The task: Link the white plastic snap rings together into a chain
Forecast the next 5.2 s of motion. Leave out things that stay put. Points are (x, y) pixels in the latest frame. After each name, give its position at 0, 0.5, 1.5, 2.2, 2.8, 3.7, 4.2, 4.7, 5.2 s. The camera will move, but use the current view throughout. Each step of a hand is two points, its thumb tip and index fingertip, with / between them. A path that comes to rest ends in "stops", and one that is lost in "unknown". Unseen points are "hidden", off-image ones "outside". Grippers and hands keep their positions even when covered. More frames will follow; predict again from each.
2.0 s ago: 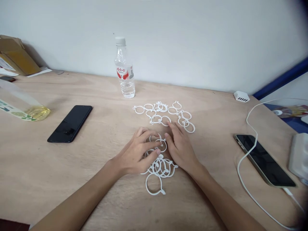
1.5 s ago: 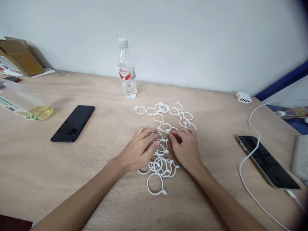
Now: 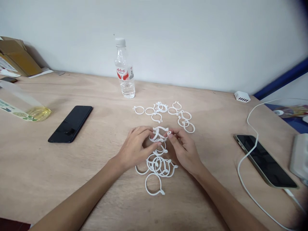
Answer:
white plastic snap ring: (163, 133) (170, 127) (163, 142) (159, 138) (162, 142) (156, 142) (158, 148) (159, 149) hidden
white plastic snap ring: (155, 133) (156, 130) (138, 126) (138, 126) (138, 126) (138, 126) (139, 126) (139, 129) (154, 141)
left hand: (159, 143)/(156, 138) (153, 135)/(158, 133) (164, 150)/(165, 135) (157, 142)/(165, 138) (165, 152)/(168, 133) (160, 142)/(164, 147) (146, 130)/(144, 126) (144, 133)/(138, 137) (157, 146)/(157, 137)
right hand: (169, 133)/(166, 134) (175, 129)/(172, 131) (166, 139)/(165, 140) (162, 145)/(161, 135) (163, 149)/(158, 149) (164, 140)/(162, 147) (163, 144)/(161, 147) (165, 140)/(164, 147) (163, 138)/(158, 135)

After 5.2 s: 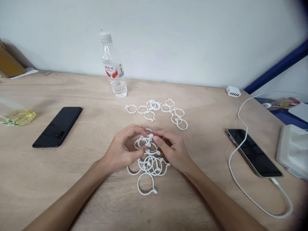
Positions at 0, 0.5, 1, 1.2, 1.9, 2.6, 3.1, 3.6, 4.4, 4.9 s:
white plastic snap ring: (149, 116) (149, 116) (149, 116) (149, 116) (150, 116) (149, 132) (151, 127) (144, 136) (143, 138) hidden
white plastic snap ring: (142, 110) (142, 110) (142, 110) (142, 110) (142, 110) (142, 126) (139, 120) stops
left hand: (148, 145)/(148, 136) (146, 145)/(152, 131) (147, 147)/(151, 140) (148, 147)/(152, 139) (143, 143)/(149, 133) (147, 141)/(147, 126) (147, 137)/(143, 117) (143, 141)/(148, 130) (147, 146)/(148, 133) (140, 144)/(147, 134)
right hand: (154, 137)/(149, 133) (156, 137)/(151, 135) (155, 138)/(154, 144) (155, 138)/(155, 144) (153, 119)/(154, 119) (156, 133)/(153, 130) (158, 132)/(156, 126) (154, 138)/(148, 134) (153, 136)/(151, 138) (146, 121)/(146, 121)

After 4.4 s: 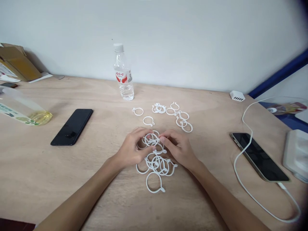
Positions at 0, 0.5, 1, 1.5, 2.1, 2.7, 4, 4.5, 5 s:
white plastic snap ring: (149, 121) (147, 121) (149, 138) (155, 139) (153, 139) hidden hidden hidden hidden
white plastic snap ring: (139, 112) (139, 112) (139, 112) (139, 112) (139, 112) (138, 112) (153, 137) (154, 135) hidden
left hand: (155, 147)/(156, 135) (149, 145)/(155, 136) (153, 143)/(153, 128) (154, 145)/(158, 129) (156, 146)/(155, 133) (153, 139)/(150, 135) (152, 143)/(158, 131) stops
right hand: (161, 137)/(159, 139) (153, 124)/(153, 124) (161, 138)/(156, 137) (162, 141)/(158, 136) (162, 140)/(158, 140) (142, 116)/(140, 114) (157, 137)/(152, 134) (162, 131)/(158, 131) (185, 123)/(186, 128)

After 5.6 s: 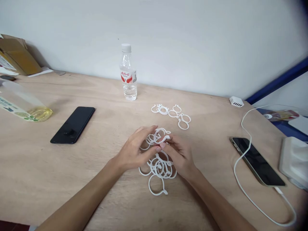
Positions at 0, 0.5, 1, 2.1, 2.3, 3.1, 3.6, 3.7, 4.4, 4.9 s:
white plastic snap ring: (164, 139) (161, 142) (155, 144) hidden hidden hidden hidden hidden hidden hidden
white plastic snap ring: (183, 124) (183, 124) (183, 124) (175, 123) (159, 129) (154, 138) (152, 139) (151, 139) hidden hidden
white plastic snap ring: (186, 118) (186, 118) (186, 118) (186, 118) (186, 118) (186, 118) (186, 118) (186, 118) (187, 117) (157, 133)
left hand: (158, 147)/(160, 127) (155, 145)/(159, 130) (156, 146)/(157, 136) (156, 142)/(157, 131) (157, 140)/(156, 129) (154, 143)/(156, 132) (154, 144)/(156, 137) (154, 144)/(156, 136) (158, 150)/(159, 133) (159, 146)/(155, 127)
right hand: (161, 142)/(159, 146) (161, 144)/(158, 150) (161, 142)/(157, 142) (177, 128)/(175, 128) (163, 138)/(160, 138) (162, 140)/(158, 135) (162, 140)/(160, 141) (162, 140)/(160, 141) (183, 122)/(183, 121) (161, 140)/(159, 144)

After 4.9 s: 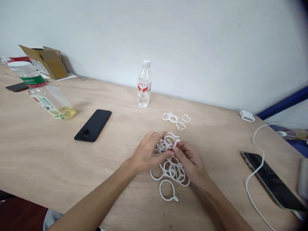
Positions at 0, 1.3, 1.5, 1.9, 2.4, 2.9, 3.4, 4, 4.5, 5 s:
white plastic snap ring: (171, 139) (172, 149) (172, 149) hidden hidden hidden hidden hidden hidden hidden
white plastic snap ring: (180, 126) (180, 126) (180, 126) (181, 127) (180, 134) (173, 144) (170, 145) hidden hidden hidden
white plastic snap ring: (186, 118) (186, 118) (186, 118) (186, 118) (186, 118) (186, 118) (186, 118) (186, 118) (181, 123) (168, 141)
left hand: (172, 152)/(169, 134) (171, 148)/(176, 145) (170, 147)/(175, 147) (164, 147)/(167, 140) (168, 148)/(167, 130) (175, 152)/(174, 141) (175, 150)/(175, 151) (173, 155)/(173, 145) (174, 157)/(171, 145) (169, 146)/(170, 144)
right hand: (174, 147)/(171, 150) (180, 147)/(178, 156) (180, 148)/(179, 158) (186, 134)/(182, 130) (179, 137)/(178, 140) (176, 145)/(172, 148) (178, 143)/(175, 148) (184, 132)/(181, 133) (184, 127)/(182, 127) (170, 156)/(163, 153)

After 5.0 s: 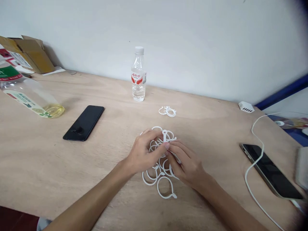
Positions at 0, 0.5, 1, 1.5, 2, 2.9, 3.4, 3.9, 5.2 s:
white plastic snap ring: (165, 137) (170, 139) (166, 142) (164, 142) (162, 145) hidden hidden hidden hidden
white plastic snap ring: (171, 112) (171, 112) (171, 112) (171, 112) (171, 112) (173, 110) (164, 139) (164, 141) hidden
left hand: (167, 142)/(168, 140) (165, 143)/(172, 140) (170, 144)/(170, 136) (167, 142)/(169, 141) (166, 144)/(167, 144) (164, 141)/(165, 131) (168, 144)/(168, 133) (164, 144)/(170, 134) (163, 143)/(167, 134)
right hand: (168, 153)/(160, 150) (178, 141)/(173, 138) (173, 144)/(168, 142) (175, 143)/(169, 146) (171, 146)/(168, 153) (172, 116)/(170, 116) (168, 148)/(163, 151) (172, 143)/(166, 139) (173, 120)/(169, 120)

